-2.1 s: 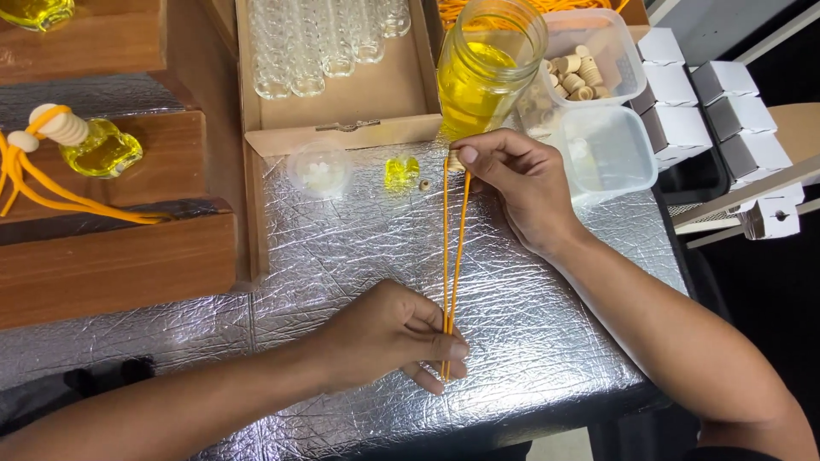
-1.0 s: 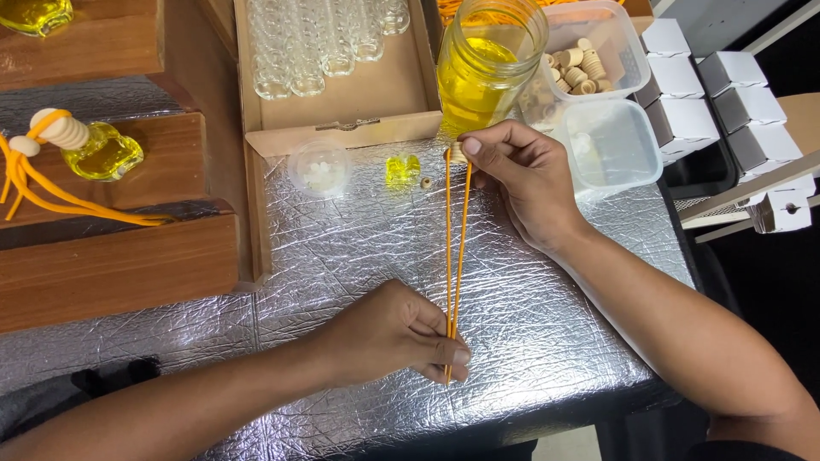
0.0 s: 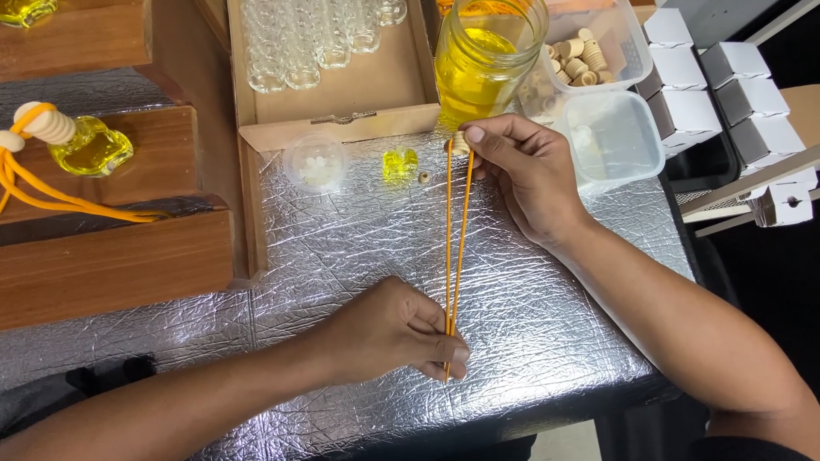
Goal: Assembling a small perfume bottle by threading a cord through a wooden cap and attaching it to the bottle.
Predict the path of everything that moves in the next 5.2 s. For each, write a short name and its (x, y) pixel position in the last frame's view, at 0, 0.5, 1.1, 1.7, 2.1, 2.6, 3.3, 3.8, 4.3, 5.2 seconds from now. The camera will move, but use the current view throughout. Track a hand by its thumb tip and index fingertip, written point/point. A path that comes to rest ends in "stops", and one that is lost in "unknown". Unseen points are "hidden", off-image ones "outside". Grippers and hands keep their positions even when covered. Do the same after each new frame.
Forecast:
ribbed wooden cap: (460, 145) (460, 144) (461, 149) (435, 210) (432, 206) (432, 206) (433, 206) (437, 224) (431, 238) (455, 157)
orange cord: (455, 250) (455, 249) (458, 251) (468, 279) (470, 271) (469, 270) (469, 268) (461, 280) (479, 282) (452, 258)
left hand: (466, 354)/(468, 361) (466, 354)/(467, 361) (472, 349)/(471, 358) (402, 221)/(406, 226) (402, 216)/(418, 204) (410, 220)/(421, 206) (407, 226)/(419, 204) (402, 225)/(455, 215) (417, 243)/(449, 199) (449, 350)/(468, 350)
right hand: (472, 138)/(467, 129) (472, 139)/(466, 131) (472, 145)/(470, 137) (437, 203)/(428, 194) (436, 202)/(430, 191) (435, 203)/(429, 191) (437, 203)/(431, 191) (447, 217)/(441, 205) (446, 234)/(438, 222) (468, 156)/(468, 150)

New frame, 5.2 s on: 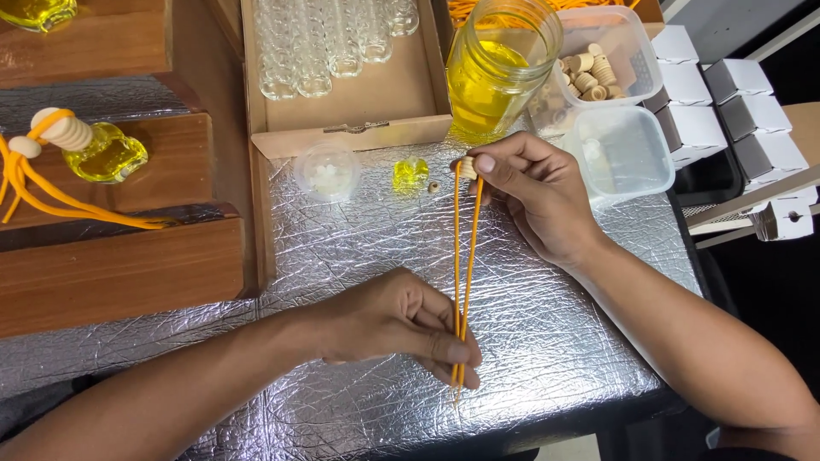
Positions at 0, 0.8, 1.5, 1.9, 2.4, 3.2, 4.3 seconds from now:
ribbed wooden cap: (468, 168) (468, 159) (468, 172) (460, 188) (459, 188) (458, 186) (447, 203)
orange cord: (465, 269) (469, 263) (491, 253) (488, 264) (487, 266) (487, 267) (478, 262)
small glass bottle of yellow perfume: (410, 175) (410, 175) (410, 175) (410, 175) (409, 176) (404, 182) (446, 233)
left hand: (463, 362)/(480, 361) (474, 370)/(472, 364) (459, 290)/(465, 262) (423, 236)/(437, 204) (425, 234)/(424, 182) (418, 226)/(417, 181) (443, 252)/(428, 219)
right hand: (481, 166)/(481, 161) (477, 152)/(471, 146) (480, 168)/(477, 163) (470, 183)/(465, 177) (468, 185)/(464, 174) (468, 183)/(463, 174) (459, 202)/(453, 187)

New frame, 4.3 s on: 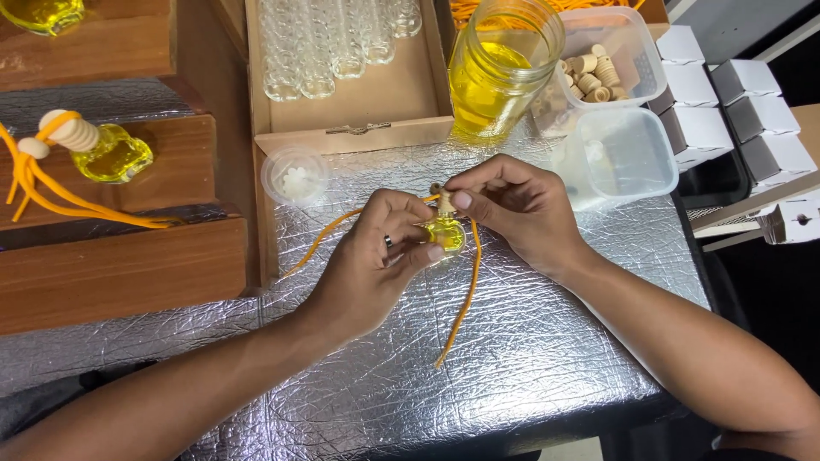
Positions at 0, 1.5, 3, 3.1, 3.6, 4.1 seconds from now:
left hand: (441, 252)/(427, 220) (447, 255)/(440, 213) (426, 234)/(441, 211) (429, 236)/(441, 209) (421, 233)/(424, 214) (428, 236)/(428, 209)
right hand: (457, 203)/(452, 187) (445, 210)/(443, 190) (441, 205)/(444, 180) (440, 205)/(443, 180) (441, 205)/(442, 182) (447, 203)/(447, 180)

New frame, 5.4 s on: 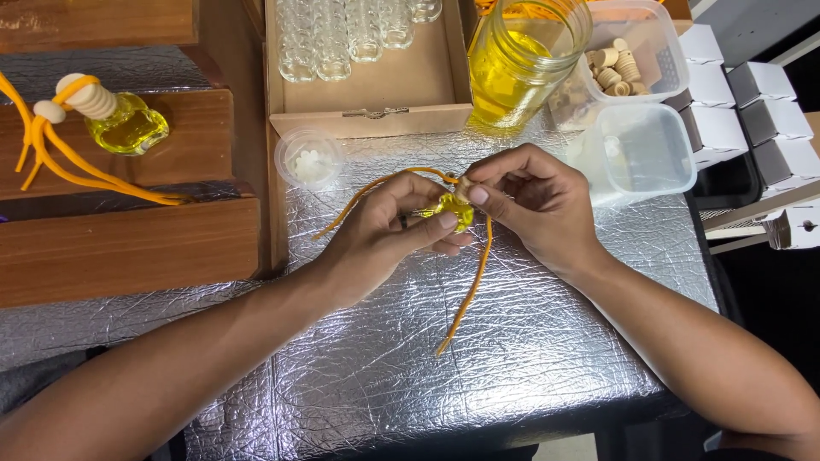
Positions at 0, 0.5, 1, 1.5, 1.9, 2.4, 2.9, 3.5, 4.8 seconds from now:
left hand: (456, 220)/(457, 203) (449, 232)/(447, 194) (445, 217)/(455, 201) (451, 222)/(454, 208) (462, 240)/(455, 199) (458, 223)/(455, 206) stops

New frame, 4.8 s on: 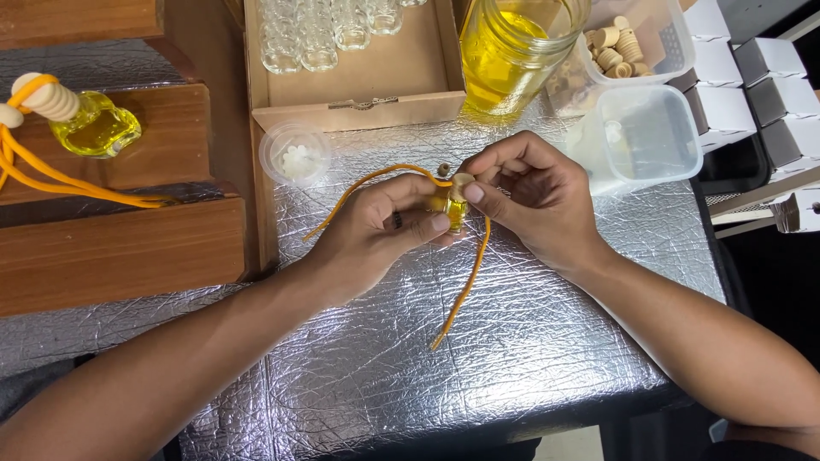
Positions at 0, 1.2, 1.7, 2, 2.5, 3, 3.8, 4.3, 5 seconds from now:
ribbed wooden cap: (461, 186) (460, 183) (450, 169) (475, 150) (485, 131) (458, 162) (448, 164) stops
orange cord: (487, 236) (490, 235) (479, 207) (484, 224) (503, 160) (482, 179) (399, 134) (401, 137) (409, 146)
small glass bottle of yellow perfume: (450, 210) (452, 208) (443, 191) (459, 172) (472, 155) (447, 179) (441, 183) stops
left hand: (450, 219)/(460, 204) (446, 222)/(453, 197) (442, 217)/(436, 177) (423, 213)/(432, 160) (456, 235)/(466, 177) (443, 262)/(448, 217) (321, 300)/(408, 265) (343, 255)/(377, 238) (412, 219)/(433, 213)
right hand: (460, 193)/(467, 165) (459, 190)/(469, 159) (442, 217)/(455, 152) (453, 195)/(466, 146) (471, 171)/(487, 135) (453, 196)/(453, 158) (449, 274)/(442, 264) (450, 304)/(450, 296) (464, 220)/(469, 214)

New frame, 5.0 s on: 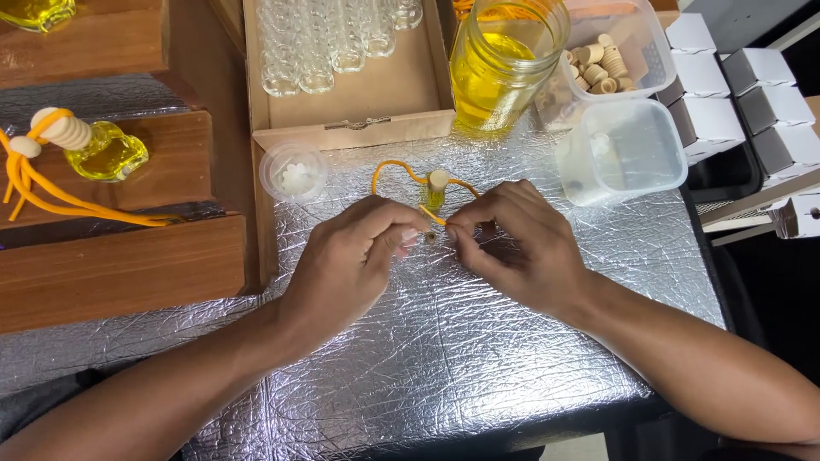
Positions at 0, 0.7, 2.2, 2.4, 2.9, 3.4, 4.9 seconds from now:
orange cord: (397, 164) (394, 168) (393, 174) (393, 174) (393, 175) (394, 175) (448, 261)
small wooden bead: (430, 238) (430, 238) hidden hidden hidden hidden (447, 203)
left hand: (402, 233)/(422, 227) (410, 225)/(418, 216) (425, 242)/(431, 238) (425, 241)/(431, 239) (427, 252)/(433, 241) (428, 252)/(437, 230) (433, 244)/(426, 249)
right hand: (452, 233)/(456, 228) (441, 238)/(451, 237) (438, 241)/(435, 227) (438, 240)/(431, 227) (436, 246)/(438, 238) (445, 240)/(450, 227) (456, 211)/(448, 196)

